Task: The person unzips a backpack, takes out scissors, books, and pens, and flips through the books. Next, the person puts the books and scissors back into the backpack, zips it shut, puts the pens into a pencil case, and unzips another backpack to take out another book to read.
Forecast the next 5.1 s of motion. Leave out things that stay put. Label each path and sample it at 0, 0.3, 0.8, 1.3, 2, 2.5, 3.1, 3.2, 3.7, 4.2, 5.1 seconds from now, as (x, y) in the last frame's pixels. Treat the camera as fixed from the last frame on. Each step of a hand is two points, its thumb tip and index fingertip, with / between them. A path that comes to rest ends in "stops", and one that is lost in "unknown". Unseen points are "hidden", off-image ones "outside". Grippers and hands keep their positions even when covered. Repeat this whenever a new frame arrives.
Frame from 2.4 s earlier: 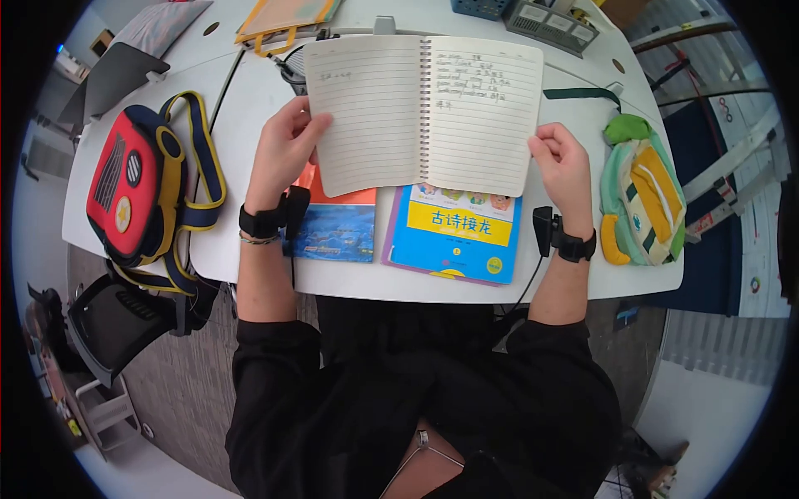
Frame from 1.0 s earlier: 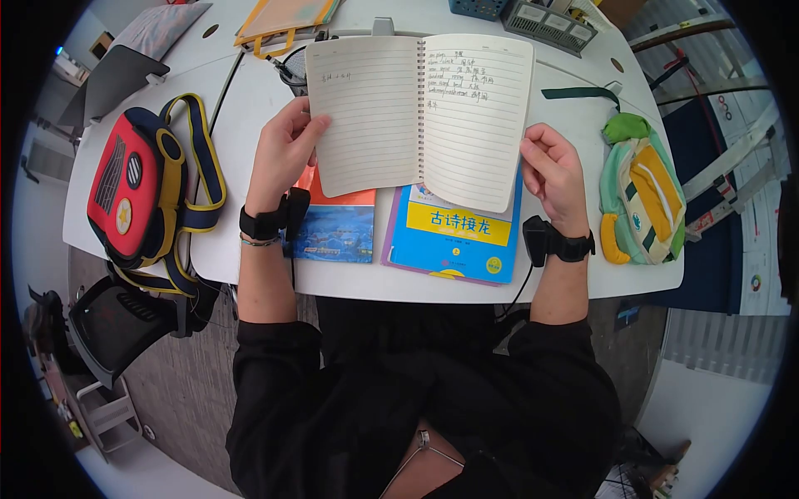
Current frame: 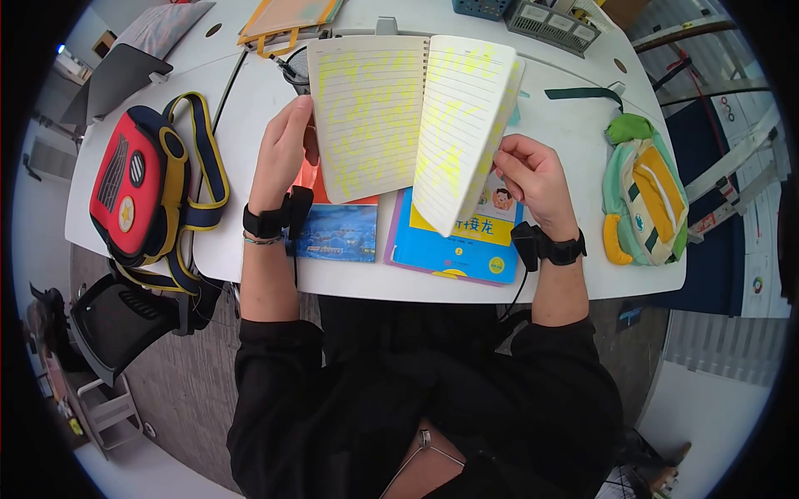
lavender spiral notebook: (419, 120) (420, 121) (421, 121) (421, 121) (423, 120) (491, 131) (486, 124) (482, 124) (365, 156) (446, 236) (446, 236)
orange and blue paperback book: (337, 217) (337, 217) (337, 217) (337, 217) (337, 217) (337, 217) (337, 217) (337, 217) (337, 217) (337, 217) (298, 151)
left hand: (311, 101)/(330, 107) (318, 106)/(332, 113) (302, 98)/(330, 112) (298, 96)/(331, 109) (312, 100)/(332, 110) (447, 252)/(470, 189) (418, 171)/(411, 161) (413, 164)/(403, 161) (297, 190)/(318, 183) (348, 194)/(323, 178) (244, 193)/(239, 150)
right hand: (496, 155)/(488, 156) (497, 157)/(488, 157) (498, 161)/(490, 165) (499, 164)/(494, 164) (505, 160)/(497, 164) (487, 204)/(472, 153) (483, 184)/(482, 147) (477, 185)/(476, 146) (518, 149)/(497, 133) (489, 177)/(479, 156) (462, 217)/(449, 185)

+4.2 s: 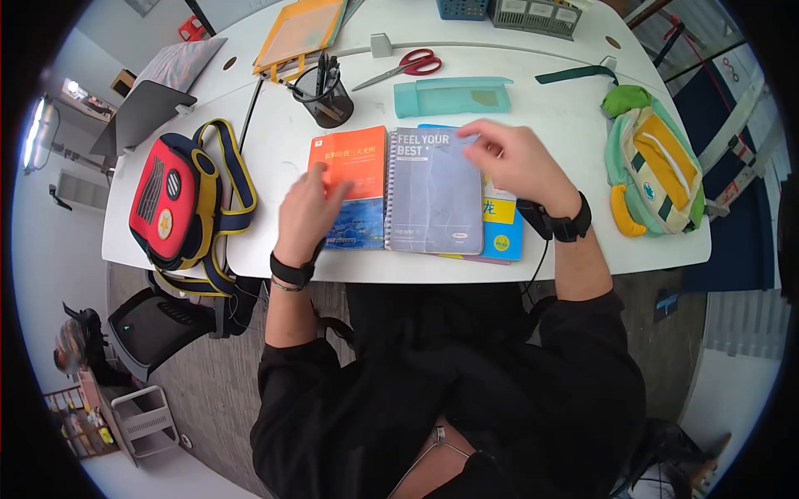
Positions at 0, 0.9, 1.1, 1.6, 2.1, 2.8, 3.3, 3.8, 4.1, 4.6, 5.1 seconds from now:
orange and blue paperback book: (350, 185) (296, 146) (322, 117) (445, 107) (404, 96) (413, 100) (414, 101) (424, 103) stops
left hand: (356, 188)/(335, 178) (262, 184)/(257, 153) (265, 161)/(258, 112) (425, 120)/(410, 71) (343, 99)/(353, 84) (334, 106)/(353, 106) (341, 112)/(360, 109) (370, 139)/(386, 133) (370, 141)/(385, 131) (370, 140)/(385, 129) (371, 134)/(385, 125)
right hand: (471, 154)/(462, 138) (456, 197)/(444, 171) (441, 170)/(423, 117) (455, 91)/(457, 90) (486, 81)/(477, 83) (501, 86)/(493, 88) (501, 83)/(491, 85) (502, 79)/(490, 79) (502, 80)/(487, 76) (503, 77)/(489, 73) (505, 72)/(497, 48)

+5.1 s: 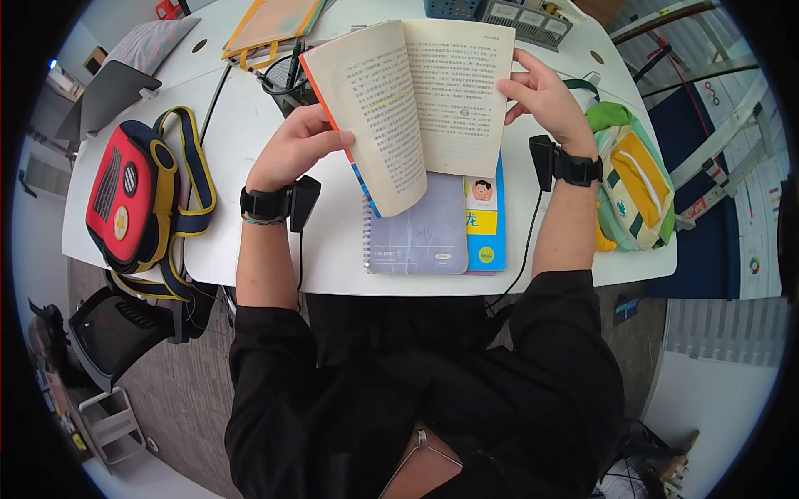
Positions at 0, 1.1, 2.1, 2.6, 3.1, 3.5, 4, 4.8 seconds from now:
orange and blue paperback book: (413, 105) (420, 105) (396, 102) (395, 101) (404, 102) (404, 100) (417, 95) (420, 93)
left hand: (348, 137)/(364, 127) (364, 141)/(379, 130) (335, 108)/(355, 94) (348, 119)/(354, 98) (355, 123)/(361, 105) (355, 125)/(362, 105) (358, 128)/(364, 116) (377, 118)/(383, 100)
right hand: (499, 82)/(492, 55) (503, 79)/(491, 57) (449, 89)/(449, 54) (481, 80)/(475, 59) (491, 83)/(486, 71) (490, 84)/(485, 68) (495, 79)/(493, 51) (502, 329)/(438, 282)

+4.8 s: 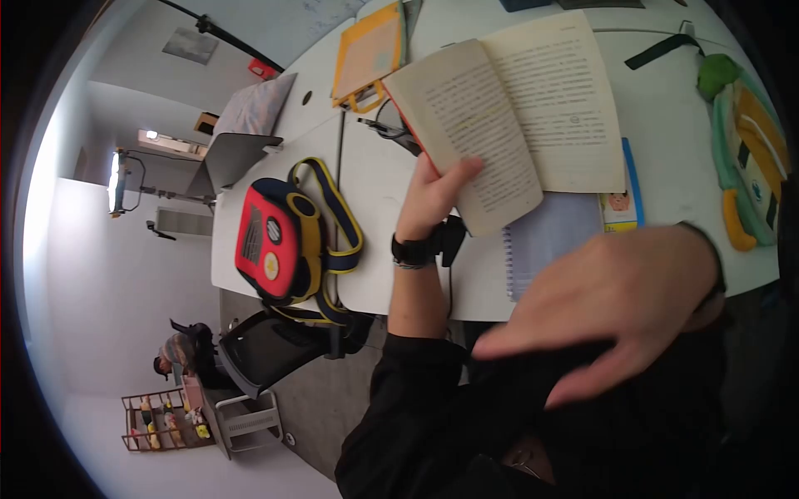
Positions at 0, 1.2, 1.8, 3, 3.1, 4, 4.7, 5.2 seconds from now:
orange and blue paperback book: (512, 122) (520, 123) (520, 120) (529, 123) (530, 122) (538, 122) (528, 125) (532, 124)
left hand: (477, 161)/(480, 138) (483, 169)/(482, 137) (466, 153)/(463, 121) (447, 131)/(446, 113) (447, 133)/(446, 112) (453, 137)/(444, 106) (430, 124)/(446, 111) (438, 125)/(444, 107)
right hand: (558, 389)/(494, 347) (583, 71)/(589, 14) (606, 72)/(590, 71) (607, 90)/(603, 95) (612, 87)/(607, 91) (624, 82)/(615, 81) (598, 88)/(589, 90) (606, 89)/(597, 91)

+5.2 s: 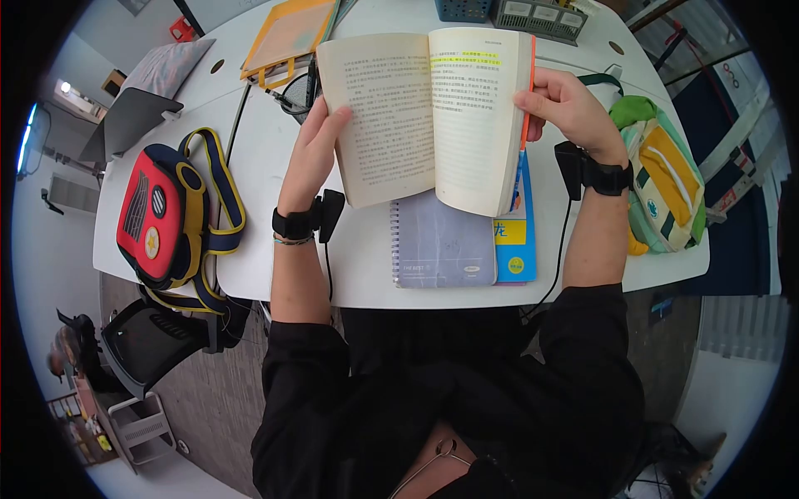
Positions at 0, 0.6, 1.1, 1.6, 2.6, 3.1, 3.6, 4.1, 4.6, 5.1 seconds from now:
lavender spiral notebook: (443, 238) (443, 238) (443, 238) (443, 238) (438, 283) (417, 248) (387, 200) hidden hidden hidden
orange and blue paperback book: (433, 117) (427, 118) (432, 117) (456, 110) (442, 202) (480, 255) (471, 204) (272, 225) (264, 221) (264, 221)
blue children's poetry book: (513, 231) (513, 231) (513, 231) (513, 231) (513, 231) (513, 231) (513, 231) (513, 231) (477, 230) (480, 221)
left hand: (342, 104)/(351, 90) (349, 113)/(354, 95) (350, 116)/(355, 93) (454, 214)/(462, 147) (413, 224)/(392, 212) (402, 323)/(386, 269) (422, 243)/(406, 200) (241, 237)/(241, 220) (361, 269)/(348, 225) (503, 190)/(465, 101)
right hand: (514, 97)/(504, 99) (505, 100)/(498, 103) (511, 96)/(501, 97) (450, 142)/(443, 114) (480, 253)/(494, 230) (475, 306)/(483, 255) (486, 247)/(491, 203) (529, 214)/(536, 189) (522, 224)/(536, 176) (497, 172)/(472, 118)

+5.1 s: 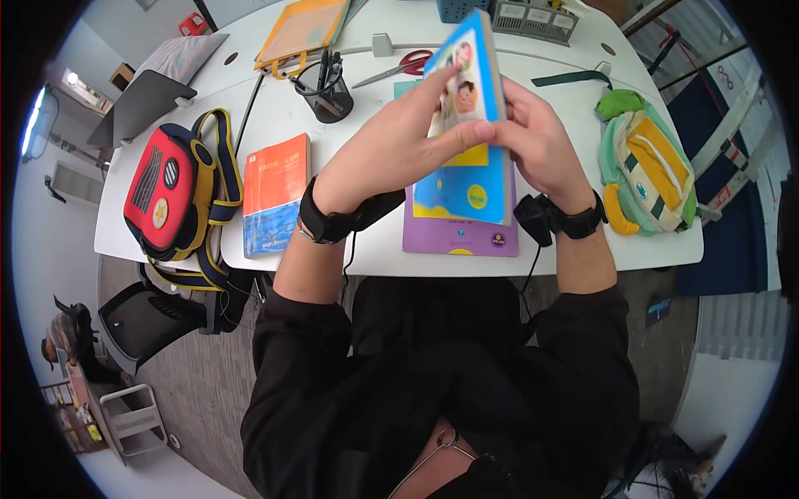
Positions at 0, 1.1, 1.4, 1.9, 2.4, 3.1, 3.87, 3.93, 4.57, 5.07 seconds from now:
blue children's poetry book: (463, 131) (455, 77) (459, 82) (445, 88) (456, 90) (442, 82) stops
left hand: (488, 136)/(457, 73) (463, 134)/(457, 85) (396, 105)/(405, 79) (372, 109)/(382, 84) (389, 116)/(394, 86) (366, 104)/(371, 82) stops
right hand: (484, 126)/(463, 86) (455, 104)/(466, 37) (511, 79)/(496, 58) (519, 67)/(503, 51) (525, 55)/(513, 51) (517, 60)/(519, 63) (531, 59)/(523, 45) stops

